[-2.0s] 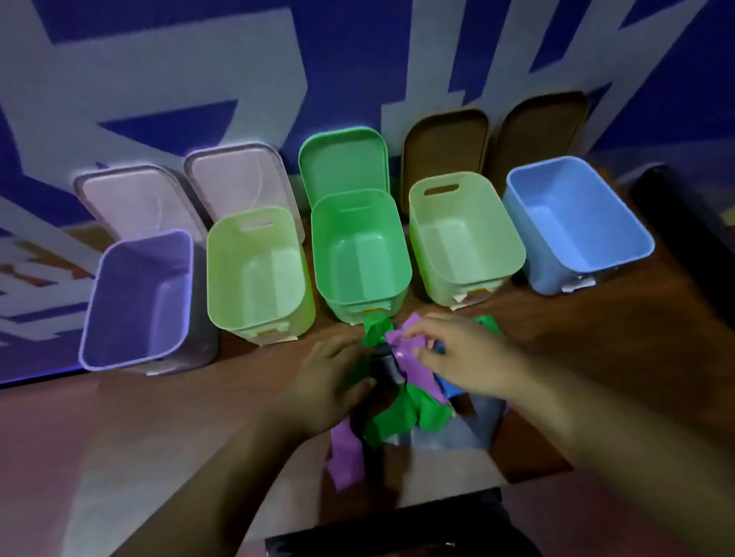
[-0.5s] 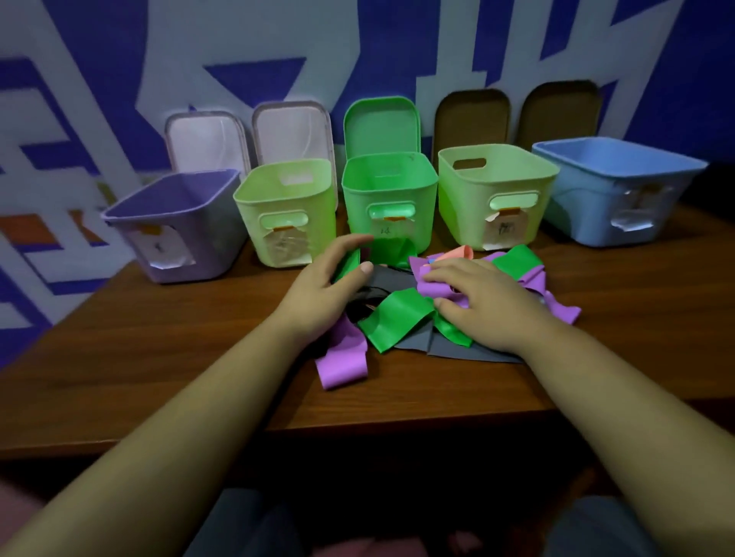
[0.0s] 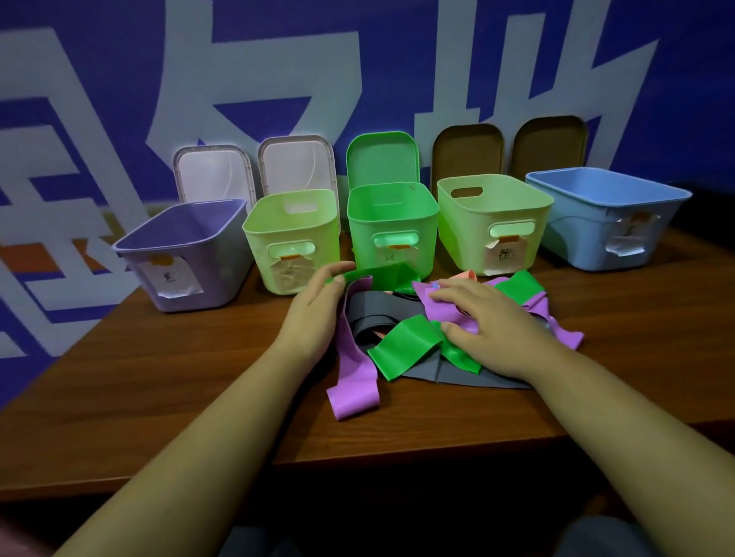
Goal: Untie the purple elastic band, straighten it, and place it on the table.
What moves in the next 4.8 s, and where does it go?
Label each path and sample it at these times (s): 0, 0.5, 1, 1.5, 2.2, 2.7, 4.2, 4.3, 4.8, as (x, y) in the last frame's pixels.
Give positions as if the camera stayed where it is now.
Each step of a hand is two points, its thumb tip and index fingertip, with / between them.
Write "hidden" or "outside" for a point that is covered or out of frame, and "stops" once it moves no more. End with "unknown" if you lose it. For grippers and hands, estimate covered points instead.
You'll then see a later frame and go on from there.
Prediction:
purple elastic band: (354, 362) (354, 362) (354, 362) (354, 362) (345, 351) (353, 367) (293, 306) (297, 312) (295, 323)
green elastic band: (382, 278) (378, 277) (379, 243) (408, 296) hidden hidden hidden hidden hidden
left hand: (341, 278)/(356, 267) (331, 265)/(340, 265) (350, 189)/(347, 186) (395, 272)/(394, 256) (347, 280)/(346, 280) (358, 311)/(358, 299) (298, 209)/(305, 212) (297, 210)/(305, 210) (275, 275)/(277, 266)
right hand: (445, 324)/(430, 291) (446, 325)/(435, 305) (445, 322)/(433, 303) (446, 307)/(435, 281) (380, 301)/(376, 302) (360, 290)/(358, 296) (333, 279)/(338, 292) (320, 295)/(331, 308) (394, 283)/(387, 279)

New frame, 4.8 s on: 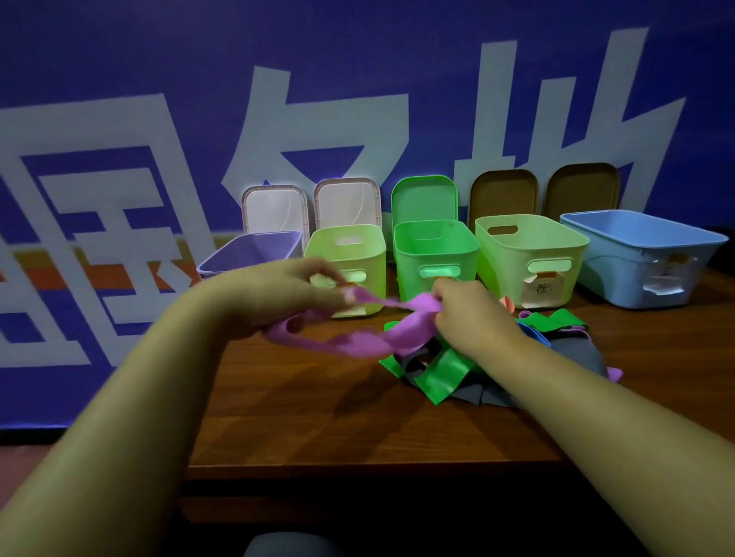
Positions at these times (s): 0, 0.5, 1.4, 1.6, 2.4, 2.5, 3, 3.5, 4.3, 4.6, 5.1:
purple elastic band: (365, 339) (378, 381) (390, 354) (383, 326) (379, 263) (376, 265) (373, 262) (358, 276) (208, 371) (197, 401) (197, 409)
left hand: (354, 297)/(350, 290) (370, 362)/(369, 342) (383, 331)/(391, 324) (372, 267)/(385, 257) (364, 158)/(377, 147) (364, 161)/(376, 146) (369, 215)/(363, 202) (360, 331)/(368, 322) (184, 432)/(176, 414) (169, 444)/(160, 425) (169, 441)/(161, 429)
right hand: (442, 310)/(437, 307) (429, 317)/(422, 317) (433, 321)/(426, 321) (405, 308)/(411, 312) (408, 203)/(398, 200) (399, 179)/(395, 179) (375, 153)/(372, 163) (371, 162)/(365, 167) (250, 291)/(249, 297) (241, 323)/(246, 330) (245, 333)/(260, 331)

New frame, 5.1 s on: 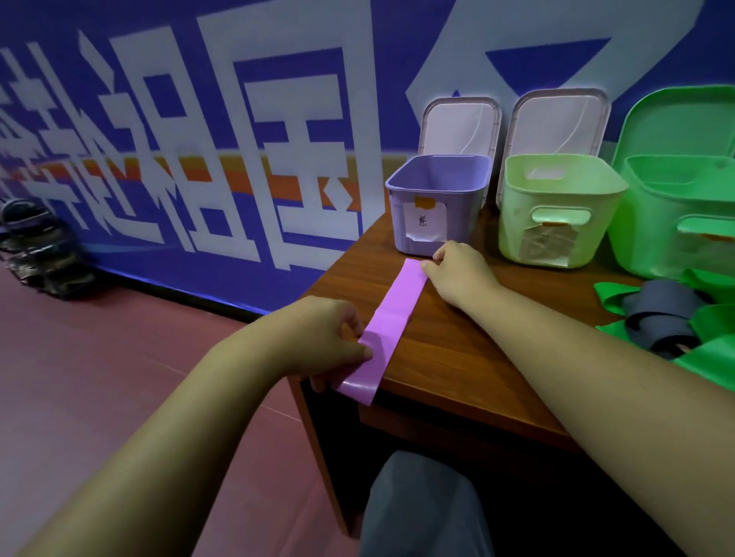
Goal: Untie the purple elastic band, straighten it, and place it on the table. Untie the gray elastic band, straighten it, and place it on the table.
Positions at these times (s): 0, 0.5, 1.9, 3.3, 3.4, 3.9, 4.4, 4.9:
purple elastic band: (388, 326) (437, 306) stops
left hand: (370, 350)/(360, 336) (415, 341)/(400, 321) outside outside outside outside outside outside
right hand: (425, 261)/(437, 263) (573, 268)/(570, 276) outside outside outside outside outside outside

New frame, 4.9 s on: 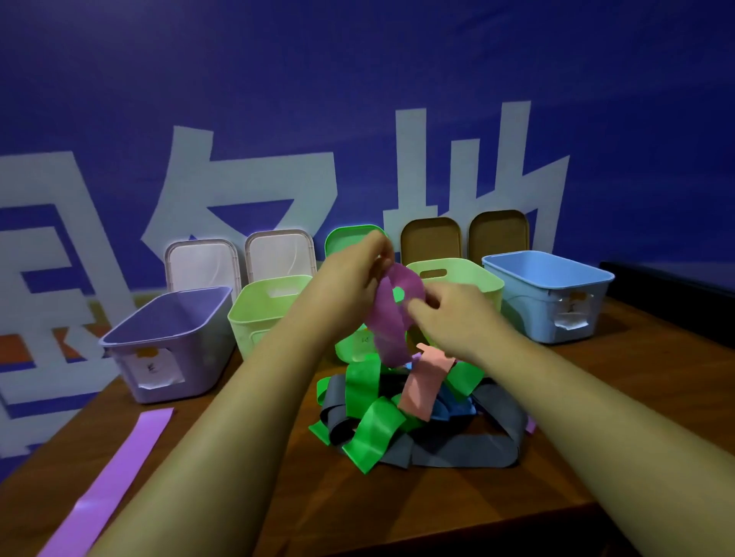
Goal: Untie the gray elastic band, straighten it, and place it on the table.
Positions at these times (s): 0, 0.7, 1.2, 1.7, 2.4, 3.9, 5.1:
purple elastic band: (394, 316) (371, 326) (369, 330) (366, 393) (369, 404) (353, 294) (165, 402)
left hand: (377, 267)/(389, 261) (363, 299)/(351, 309) (350, 313)/(349, 317) (364, 369)/(344, 382) (384, 369)/(376, 345) (325, 178)/(324, 174) (145, 440)/(163, 434)
right hand: (404, 298)/(415, 317) (438, 291)/(437, 298) (432, 320)/(419, 333) (423, 322)/(404, 313) (413, 323)/(401, 341) (358, 204)/(349, 217) (198, 274)/(194, 288)

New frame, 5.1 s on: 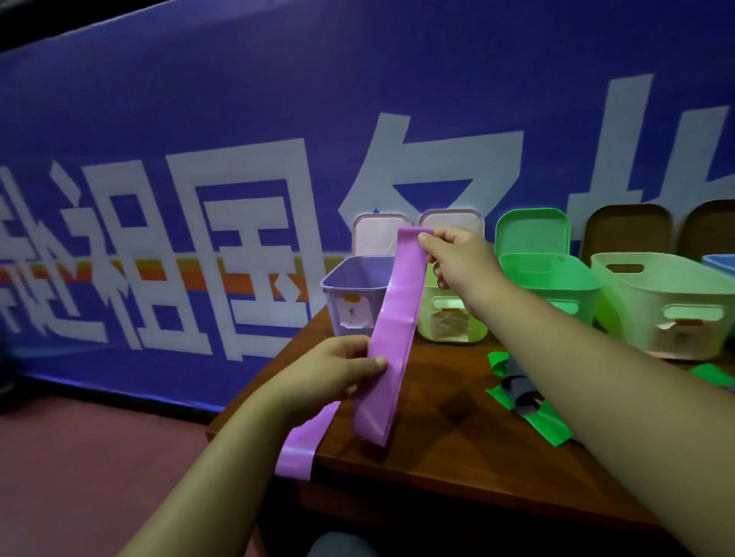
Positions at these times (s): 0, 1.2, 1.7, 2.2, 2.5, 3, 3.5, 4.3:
purple elastic band: (394, 333) (325, 407) (324, 410) (348, 376) stops
salmon-pink elastic band: (631, 383) (631, 383) (631, 383) (631, 383) (631, 383) (650, 366) (648, 376) (643, 344)
left hand: (384, 357)/(392, 357) (304, 440)/(282, 434) (306, 446)/(279, 433) (369, 406)/(345, 398) (537, 381)/(520, 378) (658, 386)/(645, 378) (639, 378)/(631, 371) (582, 361)/(607, 352)
right hand: (423, 235)/(418, 247) (357, 344)/(359, 355) (355, 346)/(360, 353) (407, 339)/(405, 341) (561, 328)/(564, 338) (686, 379)/(674, 378) (683, 383)/(665, 378) (731, 378)/(715, 363)

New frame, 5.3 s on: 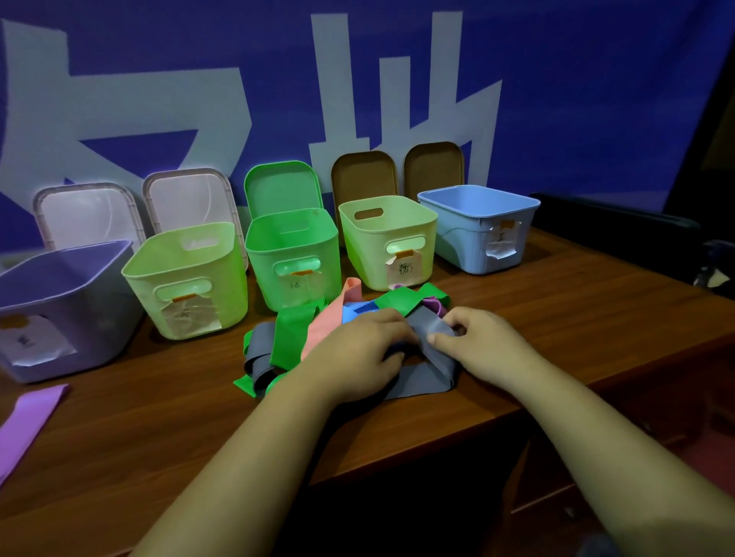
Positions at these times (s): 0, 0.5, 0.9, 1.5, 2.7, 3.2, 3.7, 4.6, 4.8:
gray elastic band: (432, 350) (433, 313) (403, 242) (354, 351) (353, 357) (351, 346) (339, 326) (295, 353) (218, 316)
left hand: (399, 351)/(418, 339) (404, 312)/(405, 288) (337, 211)/(334, 203) (300, 251)/(295, 240) (294, 300)/(301, 274) (292, 296)/(296, 284) (255, 299)/(281, 281) (195, 259)/(207, 250) (160, 195)/(171, 181)
right hand: (428, 336)/(438, 338) (439, 276)/(435, 287) (387, 205)/(395, 231) (318, 286)/(323, 303) (324, 298)/(307, 295) (330, 288)/(327, 295) (351, 281)/(345, 292) (262, 293)/(281, 320) (247, 266)/(238, 296)

